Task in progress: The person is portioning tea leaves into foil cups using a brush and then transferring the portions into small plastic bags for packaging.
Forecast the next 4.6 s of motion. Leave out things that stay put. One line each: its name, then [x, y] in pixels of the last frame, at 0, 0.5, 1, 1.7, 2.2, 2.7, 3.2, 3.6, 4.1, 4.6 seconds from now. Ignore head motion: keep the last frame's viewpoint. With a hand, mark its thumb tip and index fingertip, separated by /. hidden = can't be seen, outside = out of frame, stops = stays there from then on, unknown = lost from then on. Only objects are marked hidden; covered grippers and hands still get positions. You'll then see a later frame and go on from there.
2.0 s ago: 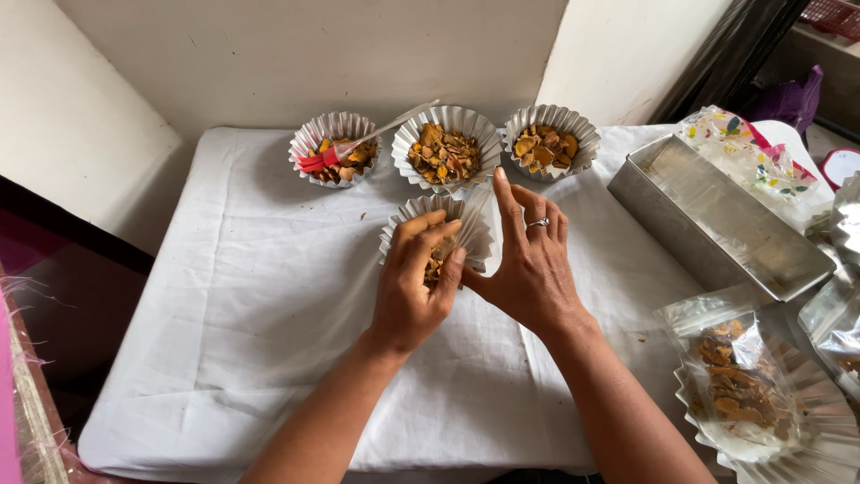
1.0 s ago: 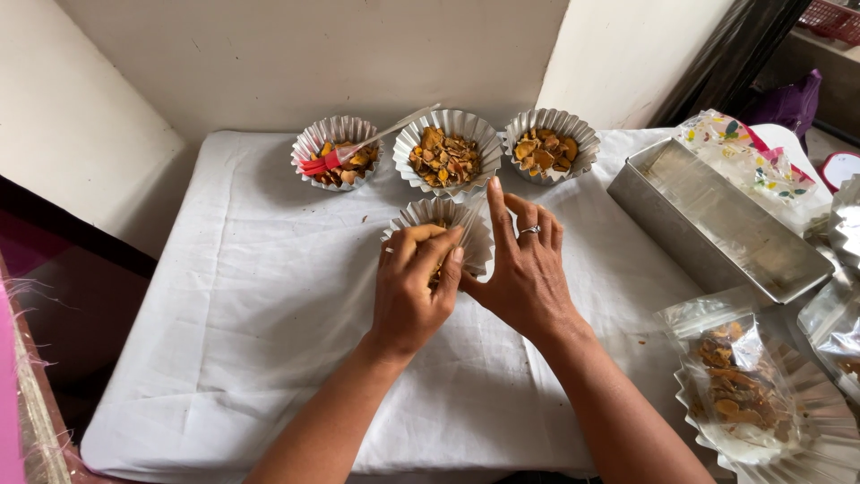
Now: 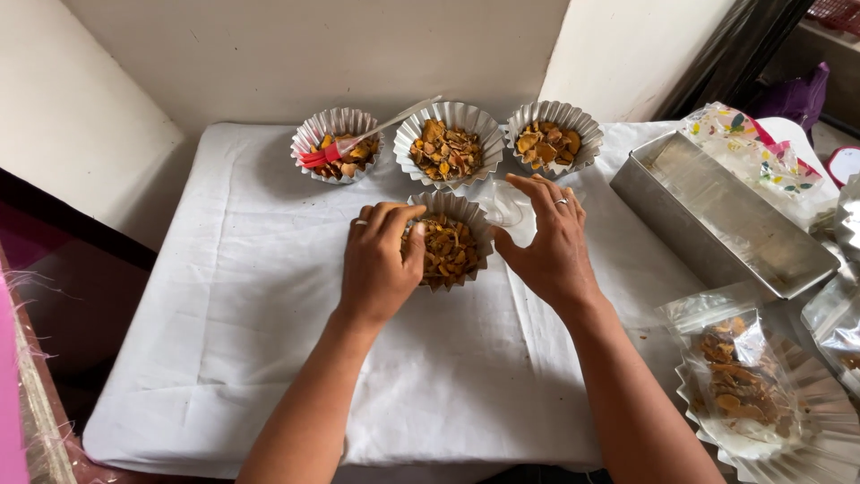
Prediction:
small clear plastic bag: [508, 210] [515, 211] [512, 224] [511, 229] [495, 227] [490, 232] stops
fluted foil cup of dried slices: [441, 241] [445, 243] [455, 246] [456, 250] [450, 259] stops
left hand: [419, 227]/[422, 208] [437, 267]/[440, 225] [478, 270]/[451, 226] [466, 257]/[447, 246] [450, 222]/[441, 213] [462, 229]/[457, 233] [462, 230]/[456, 235] [462, 239]/[455, 239] [461, 218]/[451, 208] [455, 235]/[453, 200]
right hand: [498, 236]/[510, 178] [504, 242]/[518, 173] [497, 256]/[508, 183] [488, 260]/[504, 192] [490, 257]/[497, 184] [481, 263]/[488, 186] [477, 268]/[483, 191] [480, 271]/[477, 199] [476, 272]/[483, 192] [475, 268]/[487, 190]

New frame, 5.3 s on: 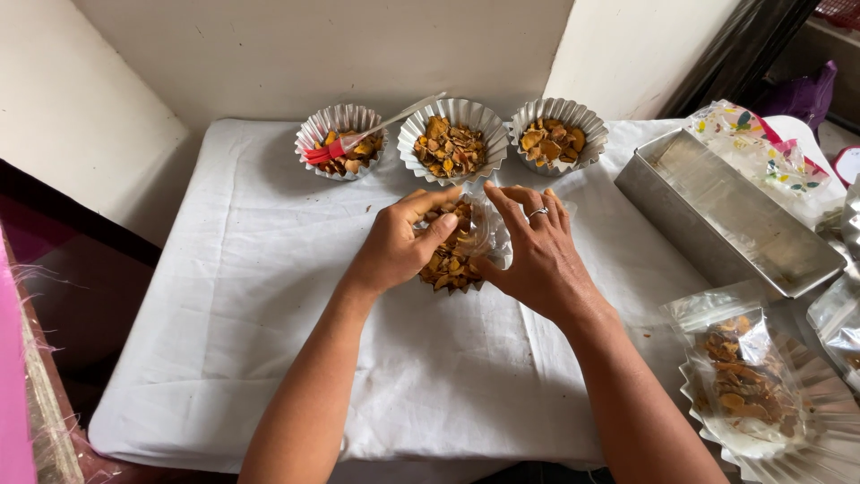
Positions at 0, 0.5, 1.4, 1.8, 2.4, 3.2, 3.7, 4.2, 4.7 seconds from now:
small clear plastic bag: [485, 230] [489, 231] [496, 227] [499, 223] [510, 212] [512, 218] [503, 229] [497, 229] [490, 232]
left hand: [455, 217]/[460, 190] [462, 225]/[472, 216] [471, 218]/[477, 202] [480, 235]/[481, 193] [492, 288]/[479, 243] [471, 233]/[457, 210] [475, 229]/[470, 201] [465, 229]/[465, 194] [460, 227]/[467, 214]
right hand: [479, 266]/[489, 187] [475, 267]/[487, 188] [466, 260]/[496, 177] [473, 253]/[503, 169] [485, 242]/[514, 171] [494, 253]/[511, 180] [475, 268]/[490, 194] [477, 268]/[489, 192] [472, 268]/[482, 192]

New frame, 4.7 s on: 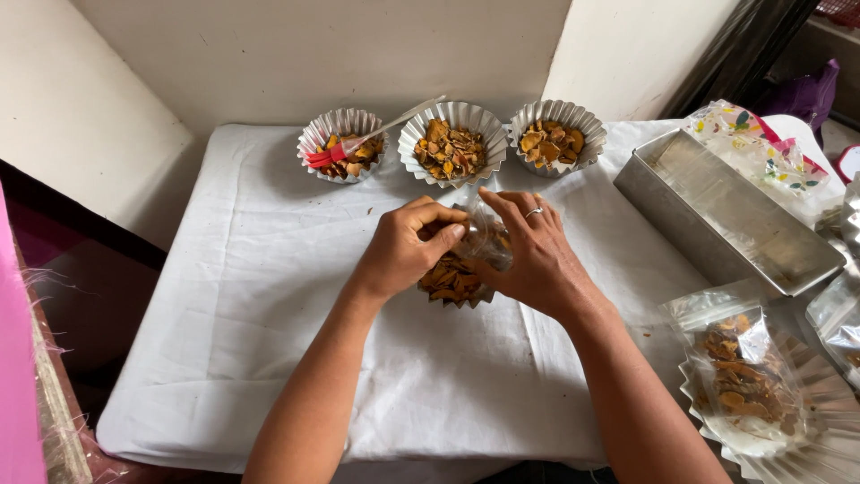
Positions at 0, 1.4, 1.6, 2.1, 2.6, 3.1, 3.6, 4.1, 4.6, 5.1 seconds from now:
small clear plastic bag: [489, 233] [552, 221] [552, 227] [530, 233] [526, 236] [520, 236] [513, 232] [508, 228] [521, 226] [543, 212]
fluted foil cup of dried slices: [457, 268] [505, 252] [507, 250] [500, 248] stops
left hand: [459, 228]/[467, 215] [464, 240]/[468, 227] [469, 240]/[470, 218] [499, 273]/[482, 241] [490, 266]/[466, 264] [482, 230]/[476, 228] [481, 235]/[474, 237] [481, 226]/[485, 193] [511, 259]/[510, 203] [472, 230]/[472, 207]
right hand: [472, 269]/[481, 194] [521, 261]/[560, 170] [519, 269]/[561, 176] [511, 272]/[534, 191] [508, 275]/[526, 189] [502, 278]/[516, 194] [507, 272]/[505, 193] [492, 271]/[508, 188] [492, 272]/[520, 186] [511, 251]/[545, 179]

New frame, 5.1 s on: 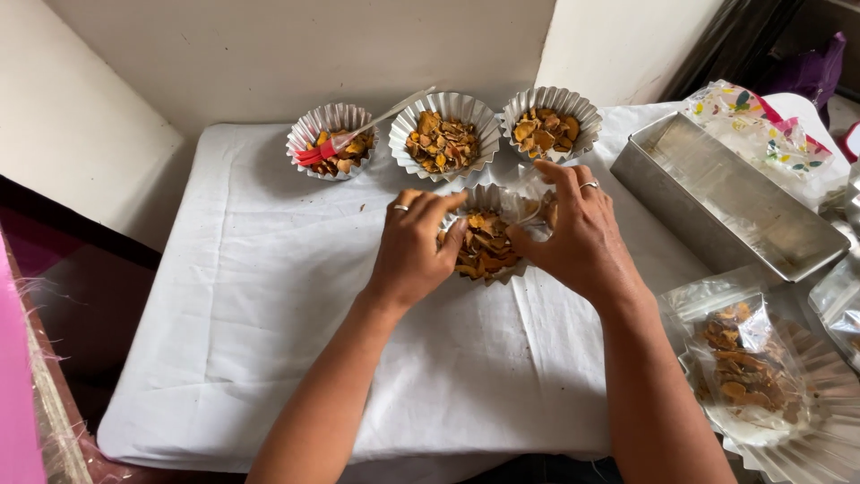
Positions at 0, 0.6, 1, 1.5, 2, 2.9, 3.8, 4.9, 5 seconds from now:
small clear plastic bag: [536, 204] [533, 206] [526, 208] [535, 203] [510, 216] [513, 214] [512, 206] [527, 193] [520, 195]
fluted foil cup of dried slices: [484, 238] [503, 240] [501, 241] [493, 245] [493, 245] [493, 245] [493, 245] [484, 239] [481, 240]
left hand: [465, 225]/[465, 201] [473, 247]/[485, 236] [482, 245]/[480, 235] [483, 216]/[476, 219] [475, 216]/[465, 231] [508, 205]/[503, 215] [525, 229]/[514, 217] [488, 257]/[478, 224] [481, 257]/[474, 240]
right hand: [505, 245]/[538, 170] [509, 241]/[545, 168] [506, 245]/[538, 171] [517, 240]/[544, 166] [496, 256]/[509, 179] [494, 256]/[516, 178] [502, 237]/[517, 173] [511, 228]/[544, 171] [506, 233]/[536, 175]

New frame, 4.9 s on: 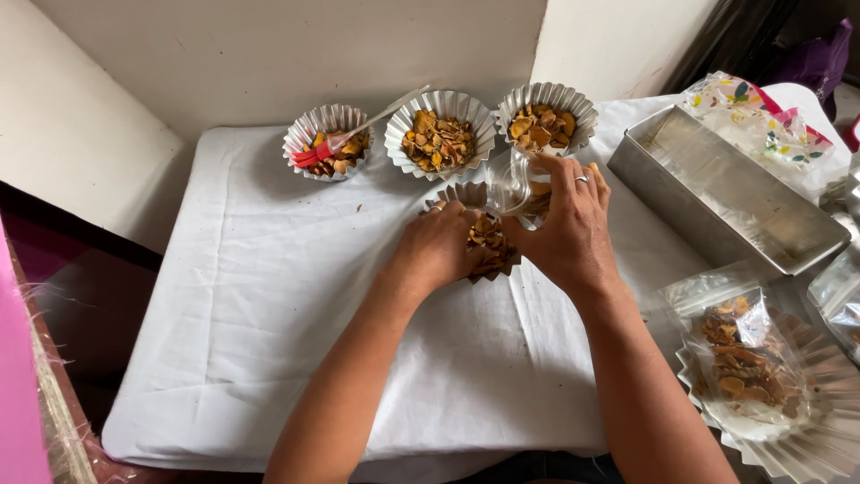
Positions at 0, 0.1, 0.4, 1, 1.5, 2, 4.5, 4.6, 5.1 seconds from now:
small clear plastic bag: [520, 188] [513, 191] [508, 197] [503, 208] [510, 204] [501, 198] [497, 181] [493, 174] [491, 170]
filled zip bag of dried slices: [740, 352] [740, 352] [740, 352] [740, 352] [740, 352] [740, 352] [740, 352] [726, 325] [741, 323]
large fluted metal tin: [787, 390] [787, 390] [787, 390] [787, 390] [787, 390] [787, 390] [787, 390] [796, 371] [805, 360]
left hand: [484, 254]/[474, 221] [478, 253]/[470, 237] [466, 242]/[472, 240] [476, 198]/[481, 179] [493, 195]/[497, 154] [465, 195]/[462, 141] [466, 196]/[476, 185] [459, 191]/[471, 177] [457, 186]/[468, 174]
right hand: [505, 224]/[536, 166] [500, 229]/[529, 170] [497, 237]/[523, 170] [498, 244]/[508, 170] [488, 244]/[515, 167] [486, 241]/[516, 165] [778, 357]/[750, 319] [662, 434]/[633, 374] [704, 413]/[685, 372]

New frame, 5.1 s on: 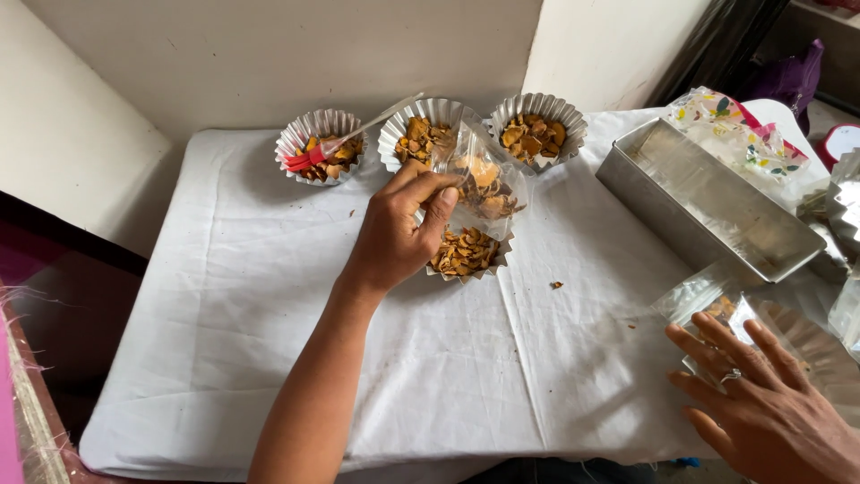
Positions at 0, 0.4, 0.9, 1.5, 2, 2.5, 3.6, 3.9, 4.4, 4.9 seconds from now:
small clear plastic bag: [485, 177] [489, 171] [500, 195] [530, 188] [517, 191] [494, 206] [483, 211] [484, 213] [488, 211] [499, 204]
large fluted metal tin: [786, 366] [766, 373] stops
left hand: [451, 193]/[462, 181] [462, 200]/[473, 185] [510, 238]/[498, 203] [461, 232]/[455, 211] [434, 251]/[431, 242] [439, 242]/[429, 238] [472, 205]/[454, 219] [463, 197]/[456, 221] [472, 187]/[473, 184] [497, 212]/[496, 177]
right hand: [691, 418]/[672, 378] [516, 317]/[550, 225] [492, 229]/[514, 161] [482, 219]/[552, 142] [472, 229]/[532, 146] [463, 243]/[504, 157] [465, 250]/[485, 171] [466, 252]/[486, 172] [463, 248]/[494, 167] [469, 231]/[513, 163]

